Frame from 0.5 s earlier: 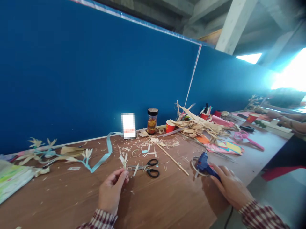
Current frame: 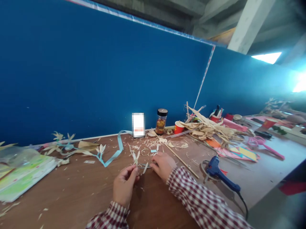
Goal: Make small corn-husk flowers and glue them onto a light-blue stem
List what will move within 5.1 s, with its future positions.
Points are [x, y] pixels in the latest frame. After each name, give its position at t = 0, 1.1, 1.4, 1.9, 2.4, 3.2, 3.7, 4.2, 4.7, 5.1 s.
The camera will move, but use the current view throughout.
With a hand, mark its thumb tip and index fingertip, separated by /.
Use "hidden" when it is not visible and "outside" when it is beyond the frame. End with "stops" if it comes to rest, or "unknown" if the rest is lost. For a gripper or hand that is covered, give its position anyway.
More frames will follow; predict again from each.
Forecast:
small corn-husk flower: [136, 159] [141, 164] [142, 165] [142, 165] [143, 166] [142, 165] [142, 165] [141, 164] stops
corn-husk petal: [145, 168] [144, 160] [141, 162] [142, 162] [143, 163] [142, 163] [142, 163] hidden hidden hidden
left hand: [137, 169]/[136, 166] [143, 171]/[142, 169] [143, 171]/[143, 170] [143, 172]/[143, 170] [144, 172]/[144, 170] [143, 171]/[144, 172] [142, 171]/[143, 172] [142, 170]/[143, 170] stops
right hand: [151, 164]/[152, 163] [147, 159]/[146, 159] [145, 163]/[145, 164] [146, 162]/[145, 163] [145, 162]/[145, 163] [145, 162]/[145, 163] [145, 163]/[145, 162] [145, 165]/[145, 152] [143, 168]/[145, 154] [158, 154]/[156, 150]

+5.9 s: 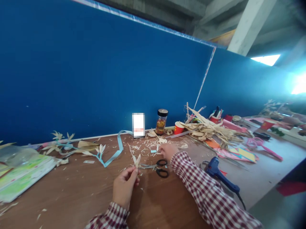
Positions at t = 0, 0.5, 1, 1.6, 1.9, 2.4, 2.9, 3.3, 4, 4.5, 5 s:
corn-husk petal: [158, 150] [158, 147] [156, 151] [140, 160] [141, 162] [142, 160] [142, 160] [142, 160] hidden hidden hidden
right hand: [162, 152]/[160, 152] [160, 148]/[157, 145] [156, 148]/[158, 149] [142, 164]/[143, 164] [141, 164]/[141, 166] [142, 164]/[143, 165] [142, 164]/[142, 166] [142, 164]/[142, 166] [141, 166]/[144, 160] [141, 167]/[145, 160] [140, 169]/[144, 163]

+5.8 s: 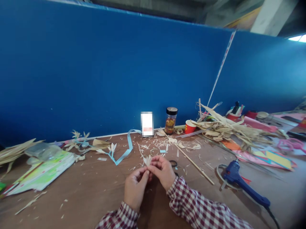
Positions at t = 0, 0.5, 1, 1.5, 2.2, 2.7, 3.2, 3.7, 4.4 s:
left hand: [149, 170]/[150, 167] [147, 168]/[147, 166] [146, 168]/[146, 165] [146, 166]/[146, 164] [148, 168]/[149, 166] [147, 168]/[150, 166] [148, 168]/[149, 171] [147, 168]/[148, 172] [149, 171]/[150, 176]
right hand: [149, 167]/[152, 160] [150, 165]/[148, 166] [147, 168]/[148, 170] [148, 168]/[148, 171] [147, 170]/[148, 173] [148, 172]/[149, 175] [148, 172]/[148, 175] [148, 172]/[148, 175] [150, 173]/[150, 177]

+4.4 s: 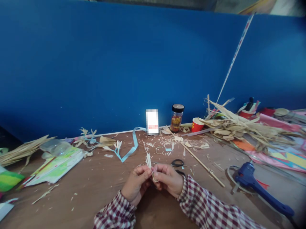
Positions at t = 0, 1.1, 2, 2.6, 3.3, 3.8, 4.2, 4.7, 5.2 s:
small corn-husk flower: [149, 162] [149, 162] [150, 159] [149, 160] [149, 158] [154, 162] [152, 162] [152, 164] [157, 166]
left hand: [154, 170]/[155, 176] [155, 170]/[157, 174] [154, 169]/[156, 164] [153, 167]/[155, 168] [151, 165]/[152, 166] [155, 170]/[156, 172] [153, 168]/[155, 170] [154, 169]/[157, 170] [159, 174]/[160, 176]
right hand: [155, 173]/[155, 177] [155, 171]/[155, 176] [155, 168]/[155, 171] [153, 169]/[154, 172] [162, 163]/[161, 162] [157, 164]/[157, 162] [159, 170]/[156, 171] [158, 177]/[155, 175] [162, 163]/[161, 163]

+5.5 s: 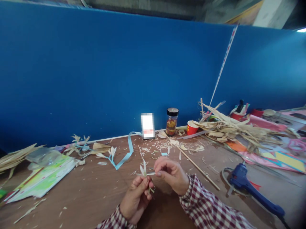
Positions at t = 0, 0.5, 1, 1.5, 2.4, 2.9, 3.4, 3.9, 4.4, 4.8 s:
small corn-husk flower: [145, 172] [158, 184] [160, 191] [161, 196] [152, 181] [158, 189] [153, 180] [146, 172] [146, 173] [147, 175]
left hand: [149, 178]/[150, 180] [159, 192]/[160, 196] [161, 195]/[160, 199] [161, 197]/[162, 201] [153, 183]/[154, 192] [157, 190]/[158, 198] [152, 183]/[154, 187] [146, 177]/[147, 179] [149, 177]/[150, 179] [151, 181]/[152, 182]
right hand: [157, 173]/[157, 174] [160, 182]/[155, 177] [155, 182]/[156, 183] [157, 192]/[156, 186] [159, 163]/[154, 170] [161, 184]/[160, 182] [159, 164]/[157, 166] [154, 180]/[147, 179] [151, 185]/[146, 185] [155, 172]/[153, 174]

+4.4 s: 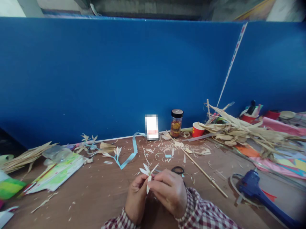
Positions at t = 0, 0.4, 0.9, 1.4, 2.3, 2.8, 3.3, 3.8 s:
small corn-husk flower: [149, 174] [150, 176] [144, 173] [143, 172] [148, 168] [148, 168] [148, 167] [150, 171]
left hand: [152, 178]/[153, 180] [154, 182]/[155, 183] [148, 179]/[149, 180] [147, 178]/[148, 177] [150, 176]/[151, 175] [150, 176]/[151, 175] [149, 174]/[151, 173] [151, 179]/[153, 173]
right hand: [154, 186]/[149, 185] [157, 173]/[156, 175] [158, 176]/[155, 170] [151, 182]/[151, 188] [149, 181]/[151, 187] [149, 181]/[151, 187] [151, 178]/[150, 180] [154, 177]/[152, 177]

